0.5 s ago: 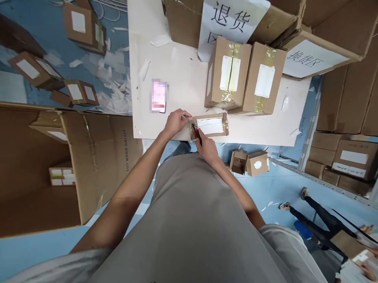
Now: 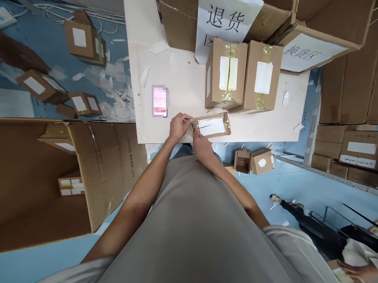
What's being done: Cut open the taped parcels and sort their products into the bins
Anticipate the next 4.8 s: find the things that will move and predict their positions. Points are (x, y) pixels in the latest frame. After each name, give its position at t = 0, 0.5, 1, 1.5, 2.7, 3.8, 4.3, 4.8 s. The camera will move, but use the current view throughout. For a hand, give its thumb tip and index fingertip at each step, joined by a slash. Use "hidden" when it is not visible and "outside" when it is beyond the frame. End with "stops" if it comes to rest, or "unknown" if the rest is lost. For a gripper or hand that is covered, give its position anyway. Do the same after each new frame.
small taped cardboard parcel: (211, 126) (211, 126) (208, 126) (207, 126) (212, 127) (206, 127) (195, 128) (209, 126)
red and black utility knife: (194, 132) (210, 138) (232, 127) (230, 131) (241, 130) (226, 125) (220, 129) (232, 125)
left hand: (192, 120)/(193, 120) (191, 119)/(192, 117) (219, 123)/(225, 116) (217, 122)/(222, 116) (201, 123)/(194, 113) unknown
right hand: (199, 140)/(196, 128) (214, 145)/(212, 134) (235, 132)/(233, 122) (234, 137)/(232, 125) (239, 134)/(238, 136) (225, 128)/(219, 126) (218, 126)/(214, 125) (230, 127)/(226, 128)

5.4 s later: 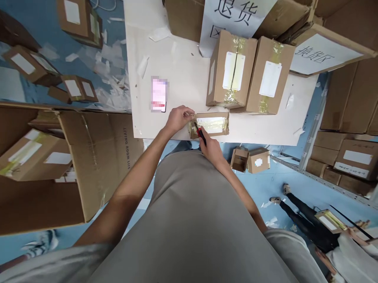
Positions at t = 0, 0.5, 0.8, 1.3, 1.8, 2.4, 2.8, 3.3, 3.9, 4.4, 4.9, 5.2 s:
small taped cardboard parcel: (209, 125) (210, 124) (210, 125) (208, 124) (206, 124) (208, 125) (214, 125) (210, 124) (210, 123) (209, 124) (209, 124) (217, 129)
red and black utility knife: (201, 134) (192, 132) (193, 138) (236, 133) (235, 128) (236, 135) (234, 133) (208, 127) (204, 125) (231, 126) (215, 126) (239, 132)
left hand: (193, 117)/(195, 114) (193, 116)/(195, 115) (192, 116)/(195, 116) (220, 130)/(226, 123) (220, 131)/(226, 121) (219, 132)/(227, 122) (208, 128)/(209, 115) (195, 128)/(196, 121) (193, 127)/(195, 119) (192, 128)/(193, 118) (192, 129)/(193, 118) (199, 130)/(202, 120)
right hand: (201, 139)/(202, 127) (195, 140)/(198, 128) (197, 147)/(197, 136) (233, 136)/(234, 128) (231, 132)/(232, 123) (233, 140)/(231, 132) (232, 138)/(229, 132) (212, 128)/(208, 126) (210, 124)/(204, 123) (235, 127)/(228, 125) (219, 127)/(215, 129) (243, 132)/(237, 132)

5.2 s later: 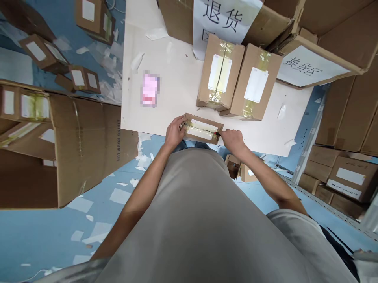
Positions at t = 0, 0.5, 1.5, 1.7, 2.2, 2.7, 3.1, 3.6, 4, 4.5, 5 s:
small taped cardboard parcel: (203, 130) (205, 129) (198, 124) (198, 125) (196, 122) (196, 124) (197, 124) (197, 123) (199, 123) (200, 125) (202, 125)
red and black utility knife: (219, 134) (244, 141) (247, 142) stops
colorful paperback book: hidden hidden hidden hidden (198, 122) (198, 122) (198, 122) (198, 122) (202, 123) (202, 126) (208, 123)
left hand: (184, 129)/(188, 119) (182, 127)/(186, 118) (195, 132)/(199, 128) (193, 130)/(200, 123) (185, 134)/(188, 138) (188, 123)/(191, 123) (182, 113)/(188, 101) (185, 116)/(189, 108) (198, 119)/(200, 117) (196, 125)/(197, 124) (199, 127)/(198, 130)
right hand: (226, 135)/(221, 135) (242, 144)/(237, 138) (208, 124)/(204, 114) (209, 121)/(207, 117) (216, 114)/(214, 111) (214, 125)/(209, 123) (216, 119)/(211, 119) (209, 125)/(212, 113) (211, 129)/(213, 112) (211, 127)/(213, 115) (220, 130)/(215, 125)

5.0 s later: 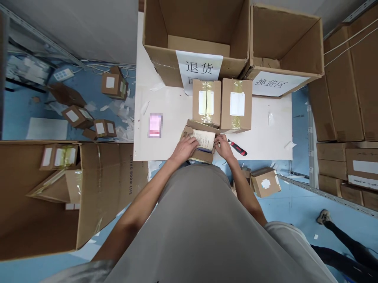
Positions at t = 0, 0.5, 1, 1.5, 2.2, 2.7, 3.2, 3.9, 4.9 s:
small taped cardboard parcel: (198, 143) (185, 150) stops
colorful paperback book: (203, 141) (201, 124) (201, 120) (202, 116) (203, 120) (203, 131) (203, 132) (203, 133) (215, 136)
left hand: (197, 146)/(198, 148) (190, 130)/(186, 133) (186, 124)/(186, 121) (196, 125)/(199, 123) (191, 130)/(187, 122) (182, 125)/(176, 126) (191, 131)/(187, 126) (185, 121)/(190, 124) (224, 135)/(220, 129)
right hand: (217, 145)/(212, 142) (210, 142)/(209, 133) (212, 123)/(210, 121) (190, 133)/(195, 120) (209, 127)/(209, 121) (212, 129)/(208, 123) (213, 132)/(213, 127) (217, 125)/(211, 127) (236, 138)/(233, 127)

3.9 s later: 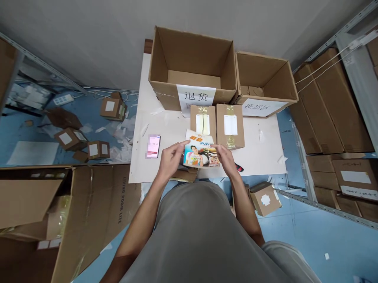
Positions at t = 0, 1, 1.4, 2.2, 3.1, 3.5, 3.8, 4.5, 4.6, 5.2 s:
small taped cardboard parcel: (184, 173) (184, 173) (184, 173) (182, 165) (196, 170) (213, 166) (259, 167) (293, 196) (289, 193) (269, 192)
colorful paperback book: (201, 151) (211, 154) (214, 81) stops
left hand: (188, 144)/(191, 146) (222, 154)/(218, 148) (223, 95)/(213, 82) (167, 155)/(171, 161) (181, 155)/(181, 154) (202, 157)/(198, 153) (246, 158)/(236, 152) (284, 187)/(279, 183) (275, 180)/(270, 177) (198, 144)/(192, 141)
right hand: (216, 145)/(210, 147) (233, 156)/(230, 145) (248, 99)/(249, 87) (196, 170)/(195, 168) (216, 168)/(216, 163) (224, 166)/(223, 157) (266, 166)/(268, 154) (307, 196)/(311, 194) (294, 183)/(296, 180) (225, 151)/(222, 143)

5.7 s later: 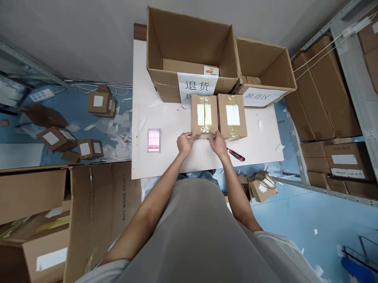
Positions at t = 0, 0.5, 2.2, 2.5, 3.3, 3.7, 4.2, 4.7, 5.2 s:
larger taped cardboard parcel: (204, 116) (195, 131) (192, 147) (192, 148) (189, 143) (191, 143) (189, 134) (190, 135) (193, 149)
left hand: (192, 135)/(192, 133) (174, 140)/(176, 140) (168, 155)/(171, 157) (174, 165)/(175, 163) (165, 152)/(166, 150) (175, 163)/(173, 157) (173, 147)/(173, 149) (173, 149)/(172, 150) (172, 146)/(170, 145)
right hand: (209, 137)/(214, 130) (192, 157)/(197, 146) (215, 152)/(212, 151) (210, 160)/(209, 161) (213, 146)/(212, 144) (210, 153)/(208, 154) (209, 140)/(210, 144) (213, 142)/(210, 145) (212, 142)/(212, 142)

